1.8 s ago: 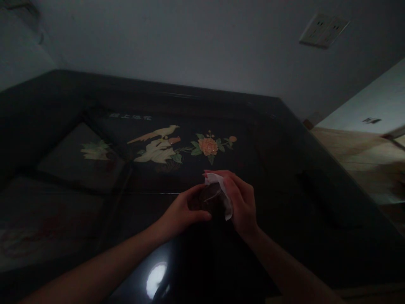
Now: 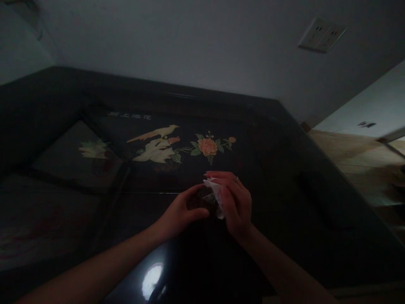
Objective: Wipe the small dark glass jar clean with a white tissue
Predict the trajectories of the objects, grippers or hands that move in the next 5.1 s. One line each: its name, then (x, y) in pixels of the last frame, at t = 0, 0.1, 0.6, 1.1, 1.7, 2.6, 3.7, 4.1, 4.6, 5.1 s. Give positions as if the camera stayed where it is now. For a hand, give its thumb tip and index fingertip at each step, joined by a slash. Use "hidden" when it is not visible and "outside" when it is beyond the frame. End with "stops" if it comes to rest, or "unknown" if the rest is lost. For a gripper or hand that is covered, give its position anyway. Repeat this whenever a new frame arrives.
small dark glass jar: (206, 199) (199, 199) (211, 197) (198, 195) (204, 192) (201, 196) (198, 197) (211, 197) (197, 197) (212, 193)
white tissue: (216, 194) (207, 195) (223, 184) (206, 192) (217, 187) (210, 191) (206, 195) (224, 183) (206, 197) (228, 182)
left hand: (214, 214)/(214, 188) (215, 212)/(214, 192) (215, 215)/(214, 187) (215, 209)/(210, 187) (212, 207)/(206, 180) (213, 209)/(208, 181) (215, 210)/(211, 187) (215, 216)/(213, 183) (214, 211)/(211, 188) (212, 206)/(211, 184)
right hand: (222, 187)/(207, 183) (214, 195)/(200, 190) (225, 171)/(204, 182) (213, 191)/(200, 178) (222, 182)/(209, 169) (216, 189)/(204, 172) (213, 191)/(197, 181) (226, 169)/(209, 174) (213, 191)/(198, 183) (228, 163)/(213, 169)

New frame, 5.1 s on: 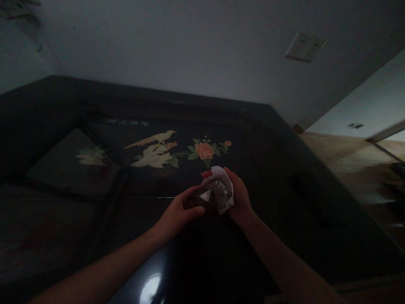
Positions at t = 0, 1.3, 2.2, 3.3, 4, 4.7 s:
small dark glass jar: (209, 196) (199, 187) (204, 198) (192, 192) (191, 188) (189, 183)
white tissue: (223, 184) (223, 185) (234, 177) (209, 195) (220, 208) (210, 200)
left hand: (209, 208)/(208, 187) (203, 206)/(198, 172) (210, 223)/(200, 177) (207, 206)/(197, 173) (199, 198)/(188, 175) (180, 173)/(191, 169)
right hand: (223, 166)/(209, 173) (234, 160)/(216, 163) (240, 159)/(237, 155) (202, 215)/(200, 182) (223, 217)/(206, 194) (214, 211)/(201, 193)

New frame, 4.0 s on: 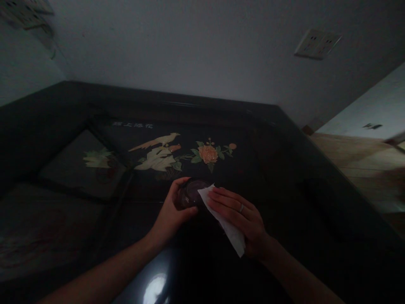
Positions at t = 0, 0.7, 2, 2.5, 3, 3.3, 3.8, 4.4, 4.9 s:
small dark glass jar: (192, 195) (191, 190) (192, 194) (193, 193) (196, 197) (193, 191) (196, 203) (195, 203) (193, 210)
white tissue: (223, 220) (213, 210) (213, 212) (213, 214) (214, 211) (210, 217) (210, 208) stops
left hand: (201, 207)/(190, 181) (181, 179)/(193, 175) (186, 185)/(191, 175) (182, 182)/(191, 174) (185, 185)/(195, 177) (181, 180)/(197, 178) (192, 189)/(203, 183) stops
right hand: (226, 230)/(208, 203) (216, 221)/(203, 202) (218, 218)/(202, 201) (221, 220)/(202, 199) (219, 218)/(204, 190) (215, 229)/(195, 206) (211, 218)/(197, 193) (210, 218)/(195, 196) (211, 217)/(194, 196)

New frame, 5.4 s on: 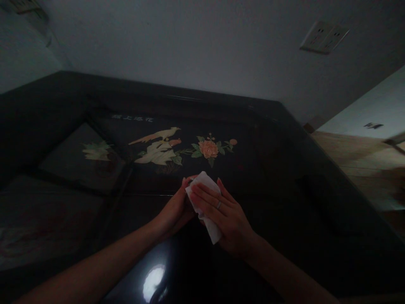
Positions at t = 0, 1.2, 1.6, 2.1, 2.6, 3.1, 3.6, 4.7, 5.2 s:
small dark glass jar: (190, 195) (194, 184) (195, 188) (195, 185) (194, 184) (191, 185) (190, 181) (193, 183) (186, 193)
white tissue: (204, 204) (213, 208) (209, 199) (211, 206) (208, 205) (213, 201) (199, 207) (194, 212) (208, 212)
left hand: (189, 177)/(205, 178) (189, 180)/(201, 174) (195, 185)/(200, 172) (191, 179)/(201, 174) (194, 180)/(202, 176) (182, 171)/(202, 176) (190, 178)/(193, 170) (181, 179)/(198, 177) (177, 175)/(196, 176)
right hand: (208, 218)/(190, 196) (213, 222)/(199, 198) (207, 215)/(197, 187) (211, 218)/(197, 196) (208, 217)/(196, 193) (215, 212)/(202, 192) (200, 220)/(188, 194) (195, 227)/(179, 202) (211, 222)/(194, 206)

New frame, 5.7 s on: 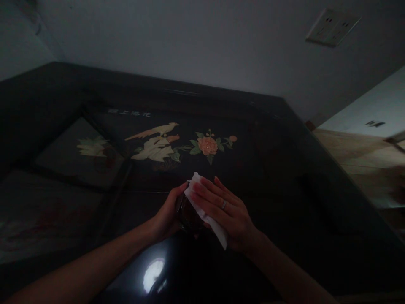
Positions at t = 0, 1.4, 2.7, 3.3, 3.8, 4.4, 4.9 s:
small dark glass jar: (189, 212) (187, 192) (189, 194) (188, 196) (189, 195) (191, 197) (189, 194)
white tissue: (204, 209) (208, 212) (205, 196) (201, 199) (203, 194) stops
left hand: (190, 185)/(204, 201) (180, 176)/(198, 177) (185, 177)/(200, 177) stops
right hand: (207, 222)/(191, 197) (209, 222)/(195, 202) (208, 205)/(195, 182) (205, 209)/(190, 186) (206, 204)/(192, 180) (207, 202)/(195, 179) (205, 205)/(193, 183)

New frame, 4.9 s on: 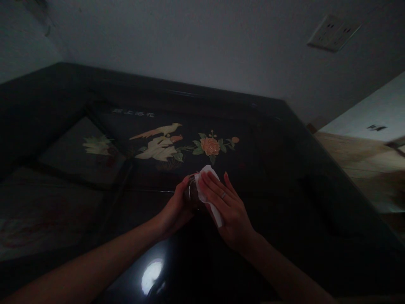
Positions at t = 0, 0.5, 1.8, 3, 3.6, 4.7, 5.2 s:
small dark glass jar: (193, 193) (193, 192) (188, 185) (190, 181) (188, 185) (198, 200) (197, 201)
white tissue: (208, 193) (208, 193) (200, 207) (196, 206) (204, 207) (207, 196) (205, 195)
left hand: (192, 176)/(204, 178) (189, 176)/(204, 179) (188, 175)/(205, 183) (189, 175)/(202, 173) (182, 174)/(200, 178) (196, 179)/(208, 186) (199, 179)/(208, 186)
right hand: (210, 204)/(198, 182) (211, 205)/(199, 183) (204, 220)/(188, 199) (197, 220)/(185, 192) (203, 220)/(192, 198) (211, 203)/(200, 180) (211, 203)/(199, 180)

